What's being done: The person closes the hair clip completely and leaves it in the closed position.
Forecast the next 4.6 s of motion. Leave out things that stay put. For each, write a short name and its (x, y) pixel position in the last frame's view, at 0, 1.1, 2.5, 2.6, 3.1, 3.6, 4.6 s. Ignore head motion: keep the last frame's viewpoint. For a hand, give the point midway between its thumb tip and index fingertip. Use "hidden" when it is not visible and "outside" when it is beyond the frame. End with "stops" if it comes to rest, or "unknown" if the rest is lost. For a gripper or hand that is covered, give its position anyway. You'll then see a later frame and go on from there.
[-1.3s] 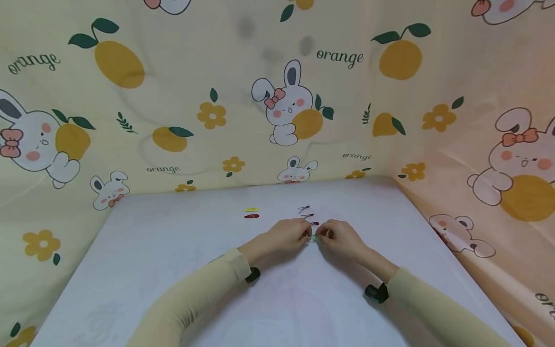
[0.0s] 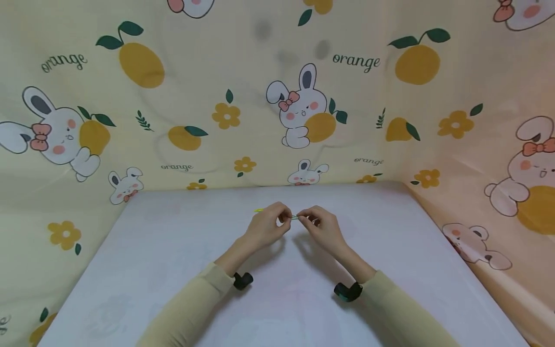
green snap hair clip: (294, 218) (267, 203) stops
left hand: (294, 220) (269, 204) (265, 209) stops
right hand: (304, 216) (277, 203) (273, 208) stops

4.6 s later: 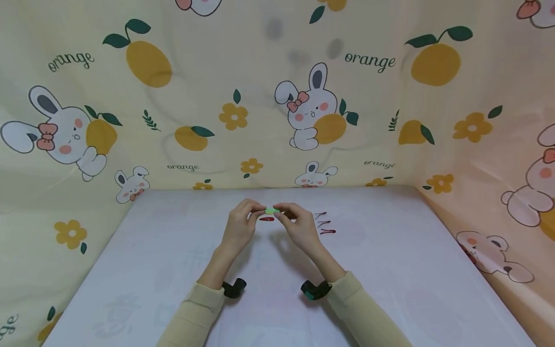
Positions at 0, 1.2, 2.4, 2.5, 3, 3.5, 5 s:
green snap hair clip: (271, 210) (268, 219) (266, 227) stops
left hand: (270, 211) (266, 220) (267, 228) (267, 228) (268, 225) (272, 217) (314, 215)
right hand: (280, 210) (277, 221) (276, 227) (276, 227) (276, 222) (285, 213) (337, 229)

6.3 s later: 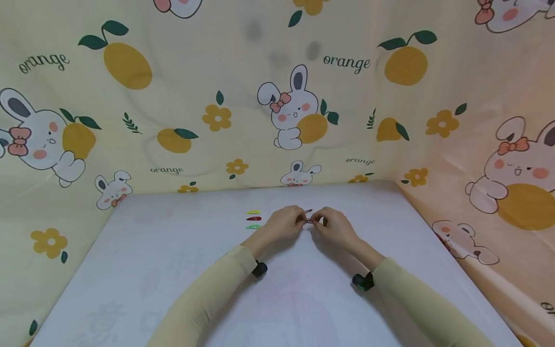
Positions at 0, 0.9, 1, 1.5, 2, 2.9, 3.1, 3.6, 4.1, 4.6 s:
red snap hair clip: (309, 221) (284, 202) (280, 200) (264, 195) (257, 199) (257, 206) stops
left hand: (309, 222) (284, 202) (281, 200) (265, 195) (258, 198) (258, 206) (259, 207) stops
right hand: (318, 221) (294, 202) (291, 201) (274, 198) (268, 199) (268, 206) stops

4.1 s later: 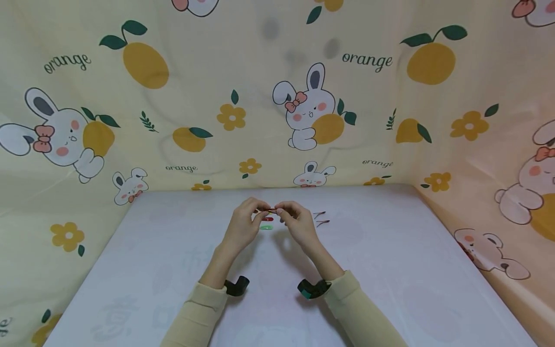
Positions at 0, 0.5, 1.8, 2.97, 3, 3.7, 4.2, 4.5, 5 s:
red snap hair clip: (271, 209) (271, 211) (267, 229) (264, 233) stops
left hand: (274, 211) (272, 212) (268, 230) (265, 235) (265, 235) (266, 234) (269, 223) (270, 216) (274, 211)
right hand: (282, 208) (279, 211) (278, 230) (274, 235) (274, 235) (275, 234) (283, 220) (294, 211) (321, 206)

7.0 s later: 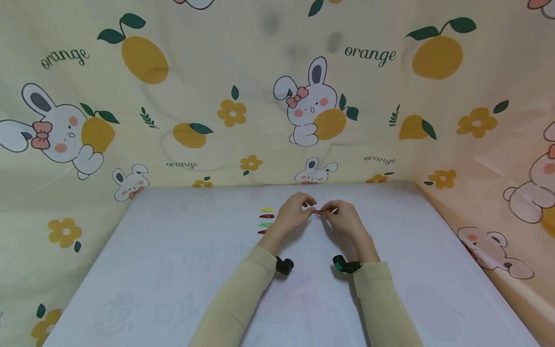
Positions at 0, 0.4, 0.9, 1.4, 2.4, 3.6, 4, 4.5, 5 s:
red snap hair clip: (318, 212) (316, 207) (309, 203) (297, 198) (268, 208) (266, 212) stops
left hand: (320, 206) (317, 206) (310, 203) (297, 199) (274, 208) (269, 212) stops
right hand: (329, 212) (326, 207) (319, 201) (308, 197) (282, 208) (279, 212) stops

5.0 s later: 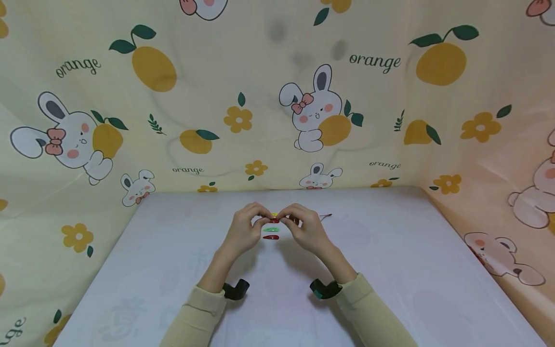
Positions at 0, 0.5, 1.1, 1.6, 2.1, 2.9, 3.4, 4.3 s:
red snap hair clip: (274, 219) (274, 218) (276, 215) (276, 215) (276, 216) (273, 230) (272, 238) (271, 246)
left hand: (276, 219) (277, 218) (279, 217) (277, 215) (277, 217) (274, 231) (272, 241) (272, 245)
right hand: (284, 219) (285, 218) (286, 215) (286, 214) (284, 217) (282, 231) (280, 241) (280, 247)

